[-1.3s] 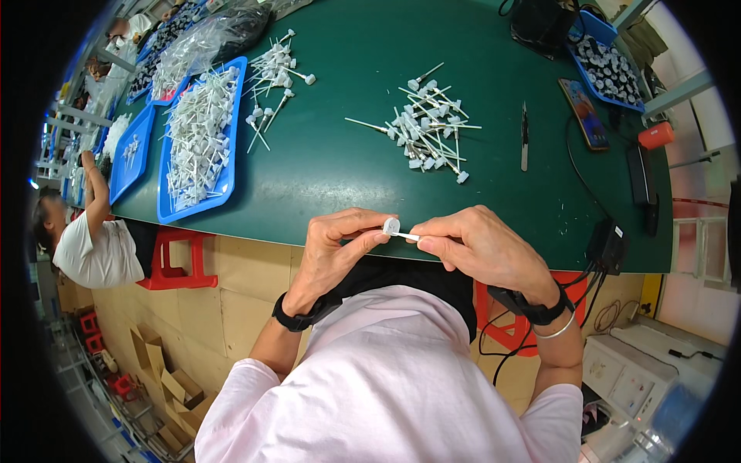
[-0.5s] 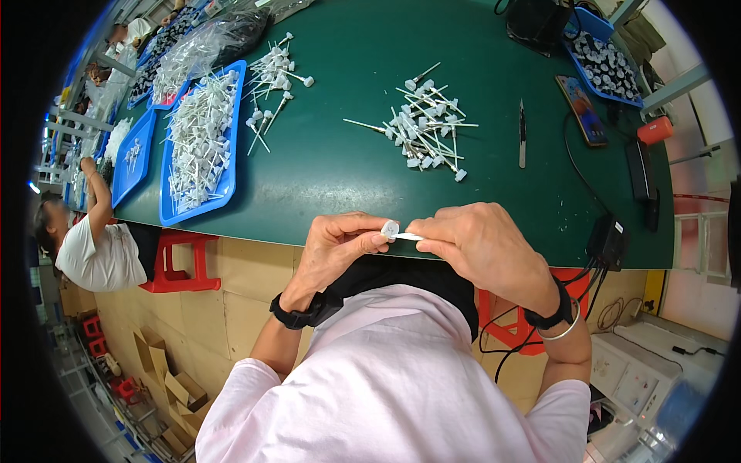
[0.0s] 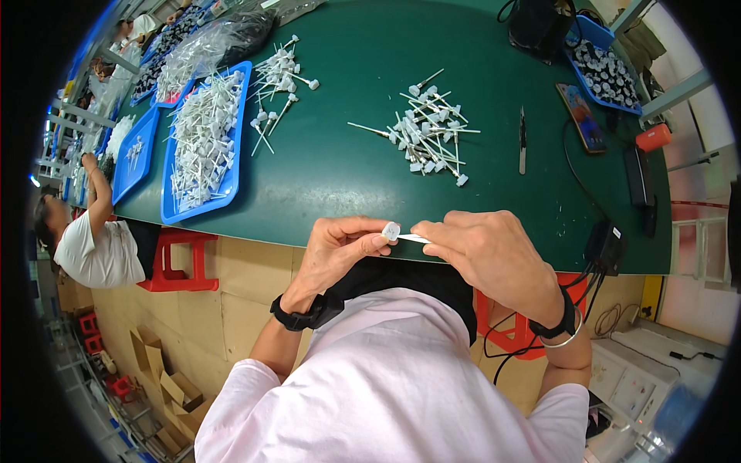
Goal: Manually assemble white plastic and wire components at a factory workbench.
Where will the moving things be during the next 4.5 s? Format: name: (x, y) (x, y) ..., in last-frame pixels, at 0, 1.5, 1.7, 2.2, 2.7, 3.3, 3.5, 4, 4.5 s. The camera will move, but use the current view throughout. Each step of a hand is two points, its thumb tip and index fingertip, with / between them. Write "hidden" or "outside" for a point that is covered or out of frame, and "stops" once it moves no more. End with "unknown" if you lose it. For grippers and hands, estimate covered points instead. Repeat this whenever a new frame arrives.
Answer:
white-tipped tweezers: (417, 238) (459, 225) (482, 224) (449, 224) (406, 227) (404, 237) stops
white plastic cap with wire stem: (377, 131) (377, 131) (383, 133) (376, 179) (391, 223) stops
left hand: (384, 238)/(391, 227) (210, 154)/(197, 140) (352, 136)/(356, 126) (367, 183)/(369, 176) (381, 225)/(388, 214) stops
right hand: (430, 247)/(426, 234) (462, 236)/(454, 211) (479, 237)/(473, 207) (447, 241)/(444, 213) (412, 235)/(403, 219) (411, 242)/(403, 232) (412, 241)/(404, 230) (413, 243)/(400, 231) (415, 242)/(406, 237)

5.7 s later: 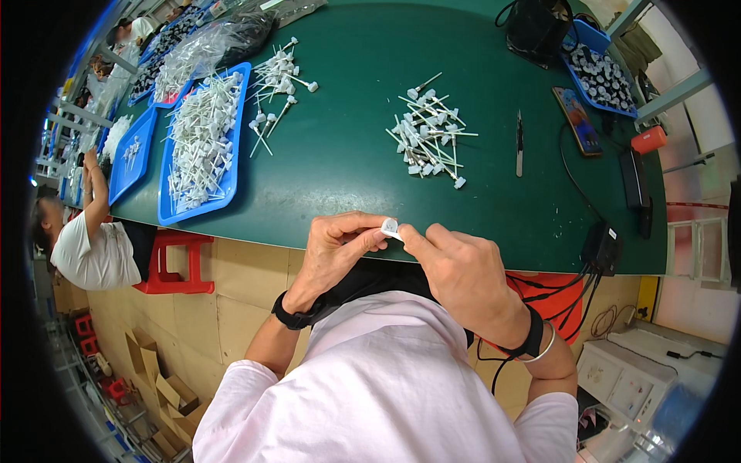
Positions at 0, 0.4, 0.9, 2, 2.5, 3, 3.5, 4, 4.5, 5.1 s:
white-tipped tweezers: (397, 236) (401, 237) (398, 238) (406, 246) (417, 244) (408, 244) (416, 244) stops
white plastic cap with wire stem: (389, 226) (390, 227) (391, 229) (399, 244) (399, 236) stops
left hand: (382, 234)/(389, 223) (383, 235)/(390, 224) (385, 237)/(392, 226) (391, 246)/(403, 237) (390, 242)/(399, 230) stops
right hand: (421, 253)/(407, 229) (423, 253)/(409, 226) (424, 255)/(415, 229) (437, 266)/(424, 237) (444, 264)/(429, 233) (436, 264)/(419, 233) (425, 257)/(420, 239) (424, 250)/(428, 259) (426, 250)/(426, 256) (426, 254)/(419, 245)

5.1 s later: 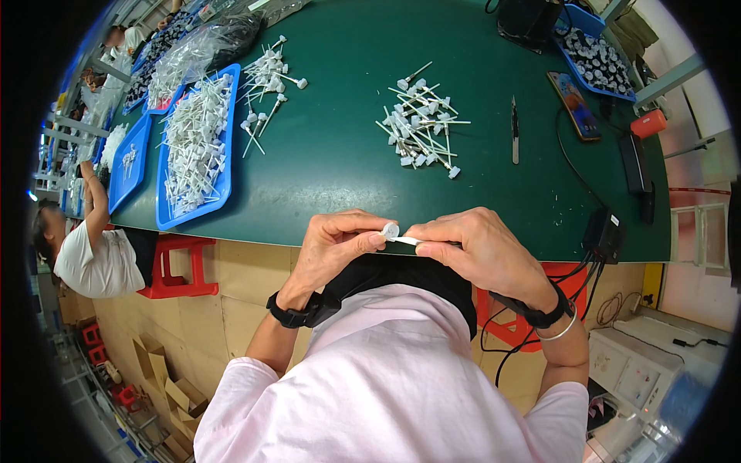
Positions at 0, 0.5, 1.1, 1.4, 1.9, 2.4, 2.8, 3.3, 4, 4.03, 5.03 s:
white-tipped tweezers: (411, 241) (404, 240) (409, 235) (406, 238) (410, 220) (465, 218) (478, 218) (460, 221) (582, 101) (580, 102) (563, 96)
white plastic cap with wire stem: (390, 230) (392, 231) (388, 227) (389, 228) (379, 218) (178, 155) hidden hidden hidden hidden hidden
white plastic cap with wire stem: hidden hidden hidden hidden hidden hidden hidden (398, 175) (339, 207) (335, 205) (320, 202)
left hand: (380, 238)/(390, 224) (383, 237)/(392, 225) (380, 233)/(388, 221) (378, 233)/(388, 223) (371, 222)/(381, 213) (180, 165)/(175, 153) (377, 167)/(383, 157) (390, 182)/(397, 171) (324, 195)/(332, 202) (319, 195)/(328, 202) (322, 210)/(330, 197)
right hand: (420, 247)/(413, 238) (436, 252)/(422, 236) (421, 246)/(418, 231) (422, 248)/(417, 233) (431, 235)/(419, 211) (467, 230)/(463, 204) (481, 230)/(479, 204) (462, 236)/(460, 207) (567, 115)/(588, 106) (565, 115)/(586, 107) (551, 109)/(564, 100)

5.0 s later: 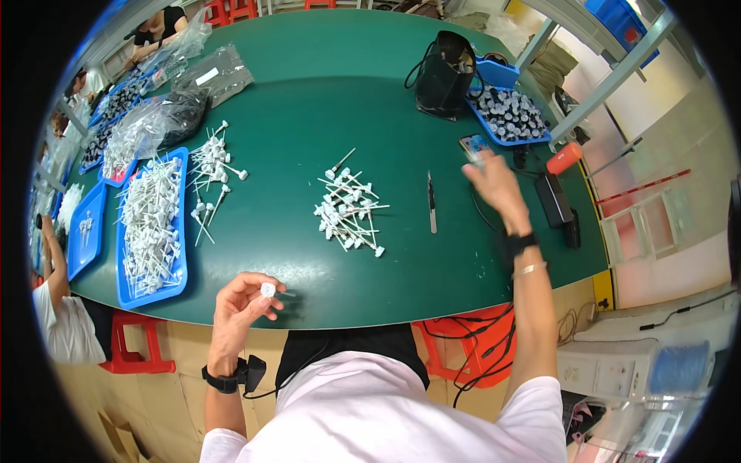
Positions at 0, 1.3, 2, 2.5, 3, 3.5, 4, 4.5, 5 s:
white-tipped tweezers: (476, 159) (334, 303) (336, 306) (337, 305) (335, 307) (340, 309) stops
white plastic cap with wire stem: (269, 289) (320, 290) (322, 293) (324, 293) (325, 298) stops
left hand: (271, 297)/(276, 285) (316, 303)/(318, 282) (316, 303)/(320, 285) (318, 306)/(321, 286) (317, 306)/(324, 290) (322, 311)/(326, 292) stops
right hand: (465, 173)/(477, 162) (342, 312)/(331, 296) (340, 308)/(329, 310) (340, 308)/(333, 311) (345, 313)/(346, 307) (348, 314)/(342, 307) (355, 311)/(349, 304) (356, 309)/(364, 306) (355, 310)/(357, 312)

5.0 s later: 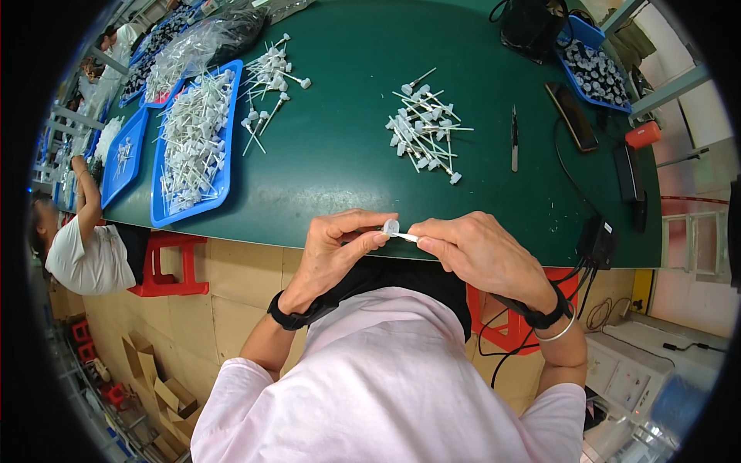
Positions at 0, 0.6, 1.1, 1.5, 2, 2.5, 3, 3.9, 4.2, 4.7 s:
right hand: (424, 239)/(424, 242) (419, 237)/(419, 247) (415, 238)/(410, 242) (426, 259)/(423, 239) (423, 253)/(426, 238) (418, 251)/(418, 236) (421, 252)/(418, 233) (421, 243)/(426, 254) (419, 247)/(422, 247) (431, 260)/(425, 243)

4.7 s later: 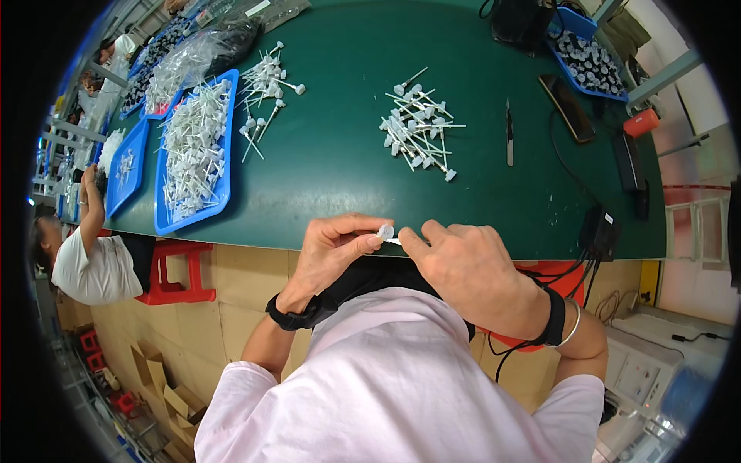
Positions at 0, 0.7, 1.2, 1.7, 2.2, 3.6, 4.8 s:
white-tipped tweezers: (395, 241) (402, 236) (408, 223) (464, 217) (471, 218) (398, 232) (408, 235)
white plastic cap with wire stem: (386, 231) (382, 229) (360, 209) hidden hidden hidden hidden
left hand: (378, 240)/(386, 223) (375, 236)/(384, 219) (350, 218)/(358, 201) (290, 147)/(293, 133) (404, 159)/(411, 154) (374, 227)/(377, 209) (379, 233)/(384, 216)
right hand: (428, 257)/(421, 240) (414, 245)/(417, 234) (423, 235)/(411, 214) (467, 230)/(461, 203) (474, 233)/(472, 204) (408, 237)/(399, 228) (412, 235)/(399, 241)

